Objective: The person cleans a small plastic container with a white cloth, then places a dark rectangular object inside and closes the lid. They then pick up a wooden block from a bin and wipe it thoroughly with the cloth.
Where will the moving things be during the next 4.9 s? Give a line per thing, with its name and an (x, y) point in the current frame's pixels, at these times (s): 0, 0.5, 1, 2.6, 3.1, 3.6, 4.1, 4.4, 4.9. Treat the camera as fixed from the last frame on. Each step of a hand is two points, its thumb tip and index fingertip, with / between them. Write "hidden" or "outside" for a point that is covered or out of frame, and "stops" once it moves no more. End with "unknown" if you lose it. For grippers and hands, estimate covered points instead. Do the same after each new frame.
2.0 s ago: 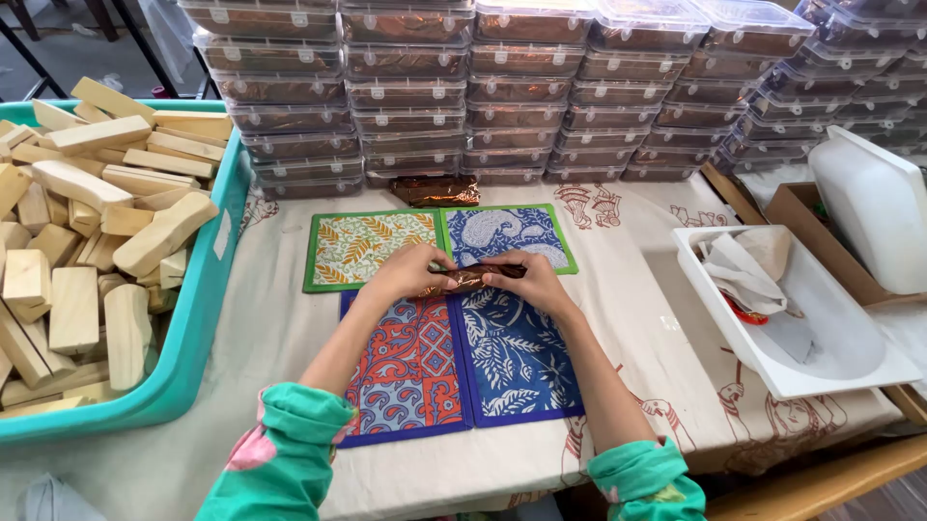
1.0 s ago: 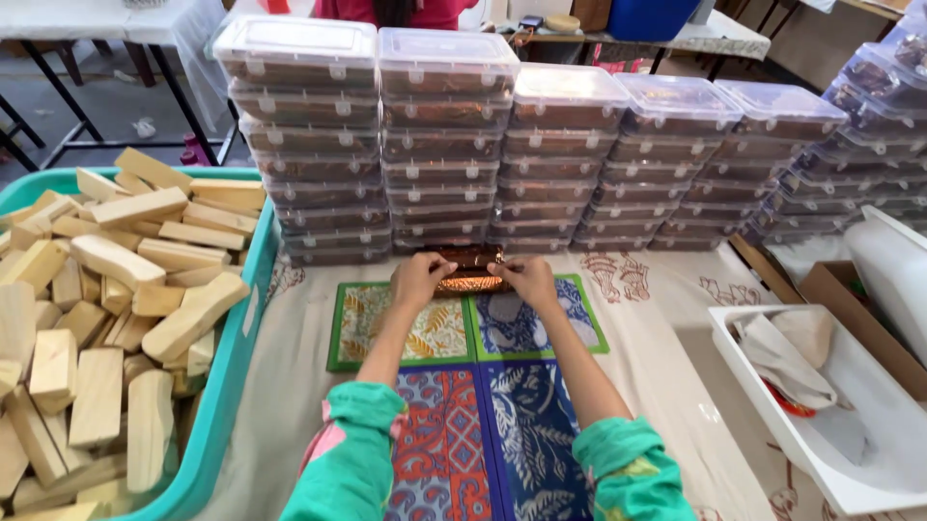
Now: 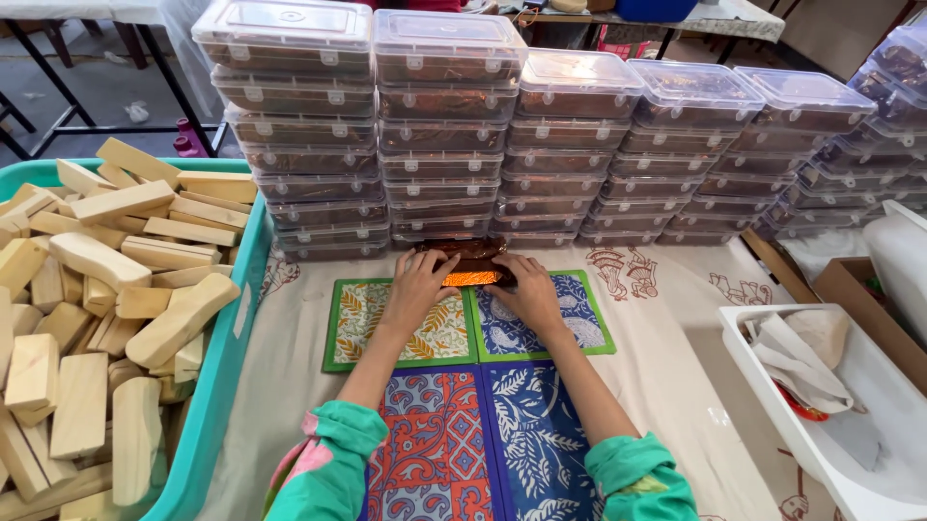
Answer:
left hand: (458, 296)/(456, 256) (472, 318)/(446, 251) (493, 376)/(461, 315) (508, 397)/(479, 345) (511, 403)/(483, 350) (508, 407)/(482, 352) (395, 357)/(395, 333) (497, 412)/(483, 378) (497, 412)/(507, 403)
right hand: (487, 290)/(496, 257) (487, 292)/(502, 253) (477, 328)/(490, 288) unknown

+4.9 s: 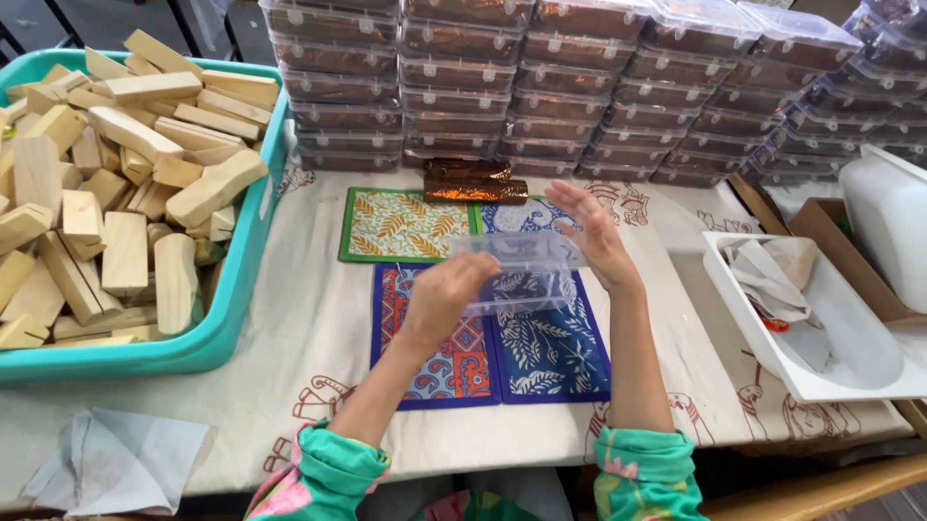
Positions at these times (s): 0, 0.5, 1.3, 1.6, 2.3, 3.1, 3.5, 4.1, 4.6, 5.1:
clear plastic container with hinged lid: (514, 274) (485, 267) (484, 266) (482, 264) (481, 263) (486, 258) stops
white wiping cloth: (766, 281) (766, 281) (766, 281) (743, 270) (681, 102) (441, 298) (436, 324) (442, 309) (494, 295) (459, 324)
left hand: (485, 282)/(494, 273) (433, 239)/(396, 220) (444, 260)/(431, 229) (442, 261)/(429, 231) (443, 259)/(431, 229) (437, 254)/(435, 228) stops
right hand: (590, 216)/(560, 190) (520, 241)/(513, 233) (740, 254)/(763, 221) (745, 287)/(789, 269) (729, 140)/(750, 115) (461, 283)/(457, 275) (473, 316)/(464, 310) (460, 303)/(446, 299) (514, 286)/(507, 280) (488, 314)/(472, 310)

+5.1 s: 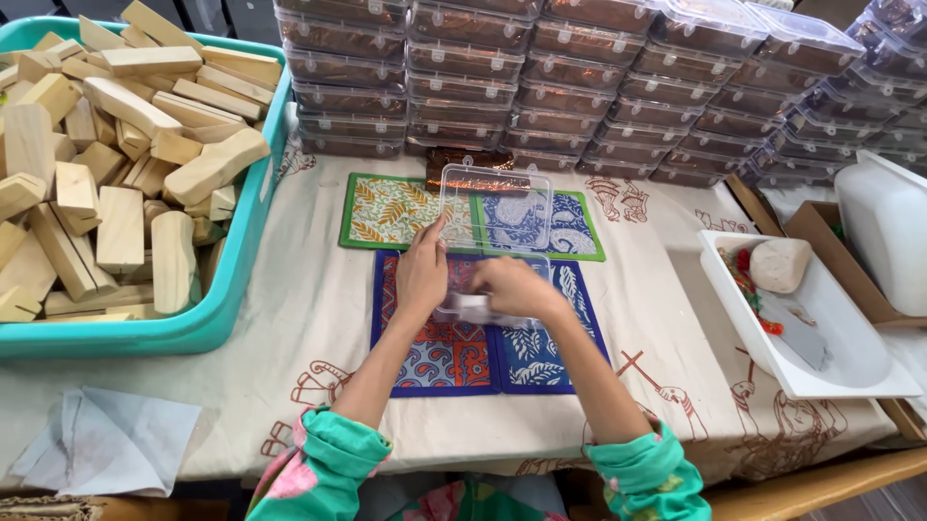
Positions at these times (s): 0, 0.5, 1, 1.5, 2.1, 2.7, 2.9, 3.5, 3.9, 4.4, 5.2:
clear plastic container with hinged lid: (494, 249) (495, 245) (493, 243) (495, 244) (492, 242) (491, 243) (489, 243) (489, 243) (491, 243) (488, 242) (500, 231)
white wiping cloth: (471, 305) (486, 271) (481, 303) (454, 269) (494, 303) (460, 260) (497, 261) (453, 296) (647, 185) (659, 241) (678, 254)
left hand: (440, 242)/(442, 213) (440, 240)/(443, 213) (439, 238)/(441, 214) (440, 238)/(443, 214) (438, 237)/(443, 210) (439, 238)/(442, 213) (437, 237)/(439, 211) (436, 238)/(437, 212) (438, 239)/(437, 211) (434, 238)/(434, 210) (416, 190)/(415, 175)
right hand: (492, 301)/(476, 297) (502, 277)/(492, 267) (496, 298)/(477, 295) (464, 268)/(454, 262) (512, 298)/(497, 293) (473, 274)/(466, 264) (513, 269)/(506, 262) (465, 293)/(447, 281) (640, 199)/(656, 182) (631, 255)/(670, 232) (542, 220)/(546, 196)

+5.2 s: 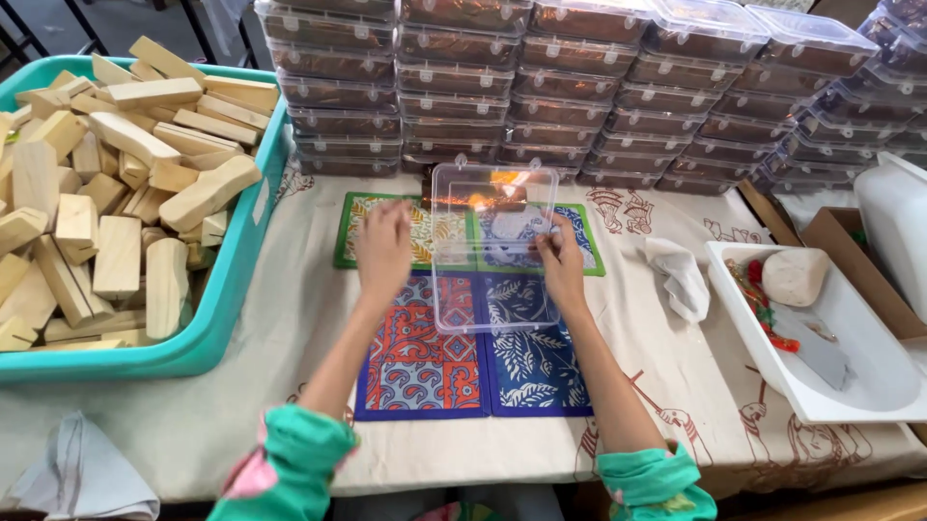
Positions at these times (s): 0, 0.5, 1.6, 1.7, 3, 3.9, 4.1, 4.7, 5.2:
copper foil-wrapped roll: (475, 197) (476, 197) (404, 169) (424, 184) (480, 251) (501, 294) (502, 298) stops
left hand: (406, 215)/(406, 200) (456, 203)/(461, 182) (409, 196)/(401, 186) (428, 211)/(420, 199) (444, 228)/(429, 199) (484, 314)/(472, 290) (483, 319)/(473, 293) (505, 332)/(498, 297) (492, 329)/(491, 293)
right hand: (537, 240)/(540, 216) (544, 230)/(549, 203) (521, 237)/(561, 204) (525, 233)/(560, 199) (515, 265)/(515, 243) (525, 307)/(522, 290) (526, 304)/(521, 292) (529, 308)/(520, 298) (541, 313)/(528, 295)

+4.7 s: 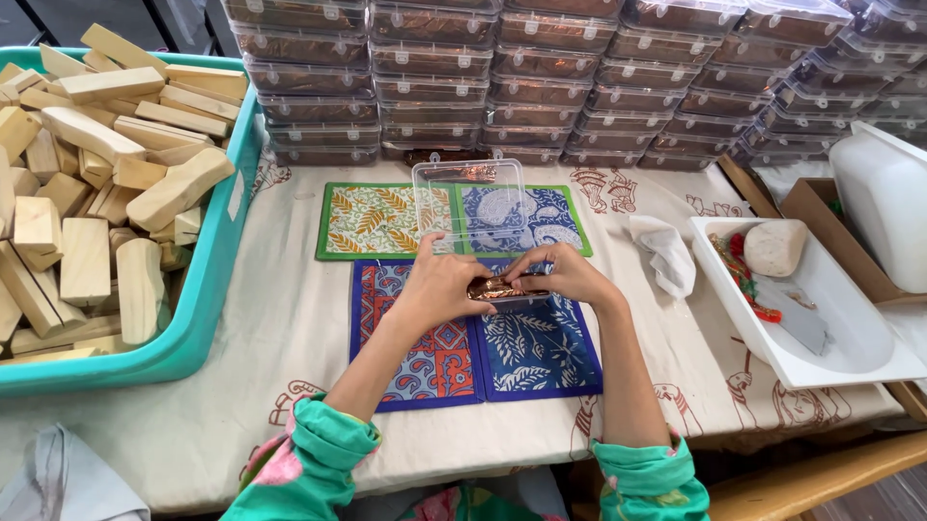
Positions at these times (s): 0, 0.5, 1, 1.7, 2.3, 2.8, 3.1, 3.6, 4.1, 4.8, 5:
copper foil-wrapped roll: (495, 288) (493, 286) (492, 286) (476, 283) (477, 282) (476, 283) (474, 282) (476, 283) (477, 283) (486, 285) (490, 286)
left hand: (495, 315)/(487, 280) (483, 312)/(480, 277) (483, 313)/(480, 278) (436, 272)/(446, 228) (442, 280)/(439, 256) (437, 291)/(435, 246) (434, 300)/(426, 237) (454, 260)/(443, 227) (479, 268)/(457, 237) (483, 310)/(471, 281) (483, 314)/(475, 280)
right hand: (519, 289)/(509, 280) (530, 295)/(517, 277) (519, 287)/(512, 273) (490, 299)/(485, 272) (490, 298)/(486, 275) (491, 298)/(488, 275) (490, 298)/(485, 275) (491, 297)/(485, 275) (491, 297)/(489, 277) (491, 294)/(487, 271) (531, 220)/(539, 196)

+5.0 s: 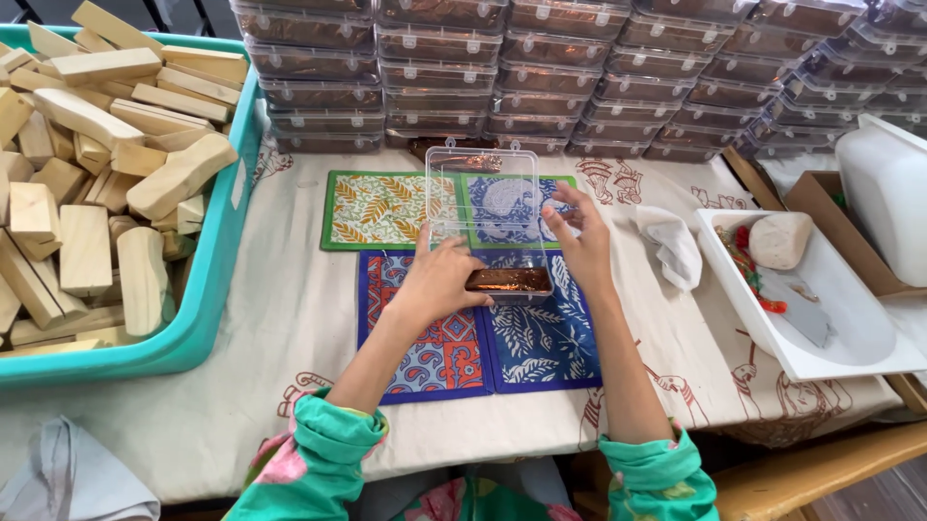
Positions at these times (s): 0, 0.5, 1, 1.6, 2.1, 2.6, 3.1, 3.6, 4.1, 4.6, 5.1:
copper foil-wrapped roll: (497, 279) (481, 257) stops
copper foil-wrapped roll: (455, 151) (455, 151) (446, 148) (440, 149) (434, 152) (395, 123) (432, 163) (436, 170) (444, 177) (379, 178) (410, 183)
clear plastic container with hinged lid: (485, 227) (482, 230) (479, 213) (480, 210) stops
left hand: (490, 307)/(481, 273) (462, 223)/(448, 195) (427, 154)/(431, 140) (445, 171)/(439, 135) (434, 177)/(422, 147) (396, 148)/(370, 135) (425, 178)/(433, 183) (427, 182)/(439, 189) (430, 187)/(445, 196) (363, 182)/(380, 188) (426, 203)/(427, 201)
right hand: (539, 213)/(548, 189) (516, 230)/(555, 198) (528, 219)/(529, 190) (532, 216)/(534, 187) (532, 214)/(531, 189) (520, 219)/(530, 189) (506, 207)/(519, 183) (472, 237)/(477, 221) (487, 218)/(500, 206) (419, 268)/(421, 247) (449, 239)/(475, 195)

